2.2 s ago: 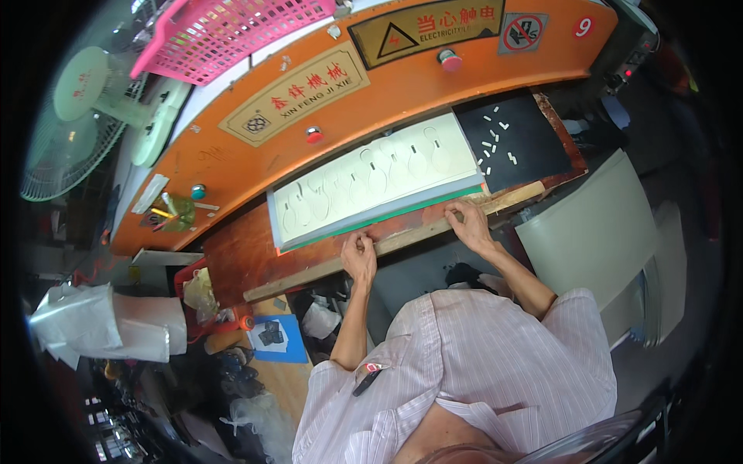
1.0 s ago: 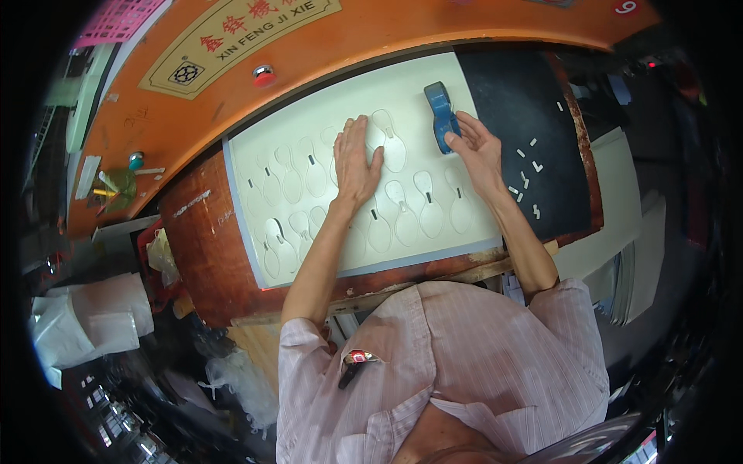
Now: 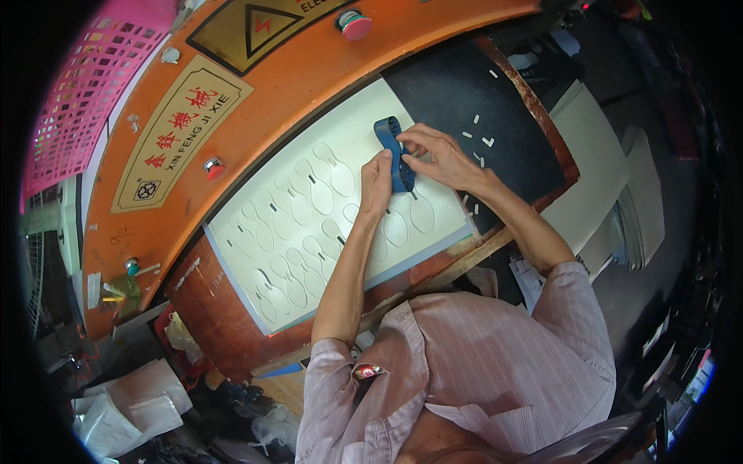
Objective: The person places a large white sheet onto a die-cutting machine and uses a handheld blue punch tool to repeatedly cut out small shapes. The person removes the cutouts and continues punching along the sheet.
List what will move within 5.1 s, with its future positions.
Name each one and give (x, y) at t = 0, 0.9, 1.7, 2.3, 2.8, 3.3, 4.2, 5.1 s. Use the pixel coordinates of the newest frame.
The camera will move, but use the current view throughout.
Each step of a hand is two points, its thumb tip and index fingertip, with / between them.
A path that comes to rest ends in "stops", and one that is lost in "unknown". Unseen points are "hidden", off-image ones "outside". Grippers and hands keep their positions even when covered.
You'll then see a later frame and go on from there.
blue sole-shaped cutting die: (395, 154) (417, 162) (381, 157) (359, 148) (356, 138) hidden hidden (377, 160)
large white sheet with cut outlines: (337, 206) (337, 206) (337, 206) (337, 206) (313, 216) (324, 214) stops
red-brown sliding press table: (366, 206) (366, 206) (366, 206) (363, 215) (356, 214) (353, 192) (365, 184) (361, 214)
left hand: (386, 150)/(403, 162) (403, 157)/(414, 170) (370, 153)/(394, 157) (371, 304)/(372, 298) (356, 289)/(355, 283) (331, 240)/(330, 235) (330, 237)/(332, 233) (368, 177)/(347, 151)
right hand: (406, 160)/(401, 141) (432, 153)/(433, 155) (391, 197)/(389, 147) (370, 181)/(367, 141) (374, 161)/(378, 130) (400, 54)/(403, 51) (414, 213)/(411, 206) (384, 187)/(389, 149)

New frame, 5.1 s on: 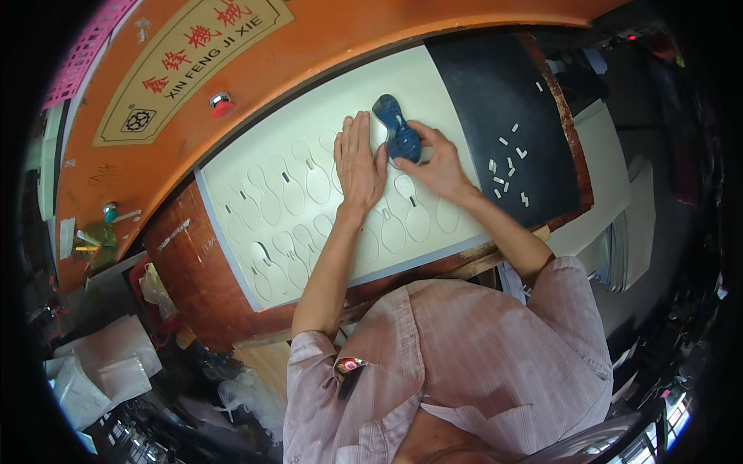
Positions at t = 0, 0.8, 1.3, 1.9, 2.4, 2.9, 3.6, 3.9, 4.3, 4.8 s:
blue sole-shaped cutting die: (397, 130) (421, 107) (463, 169) (463, 169) (463, 169) (463, 169) (510, 130) (517, 165) (528, 189) (530, 203)
large white sheet with cut outlines: (334, 180) (334, 180) (341, 186) (353, 183) stops
red-brown sliding press table: (366, 186) (366, 186) (362, 174) (364, 151) (361, 174) (375, 179) stops
left hand: (380, 146)/(363, 116) (354, 226)/(354, 210) (339, 239)/(339, 232) (324, 202)/(323, 197) (331, 214)/(331, 209) (368, 192)/(354, 163) (402, 139)/(388, 109) (427, 130)/(447, 131) (439, 142)/(458, 147) (453, 136)/(466, 148)
right hand: (397, 161)/(409, 123) (423, 137)/(438, 103) (504, 78)/(501, 75) (436, 203)/(437, 198) (407, 214)/(409, 206) (434, 157)/(453, 130) (472, 128)/(472, 109) (448, 173)/(472, 133) (466, 174)/(473, 149) (467, 169)/(472, 149)

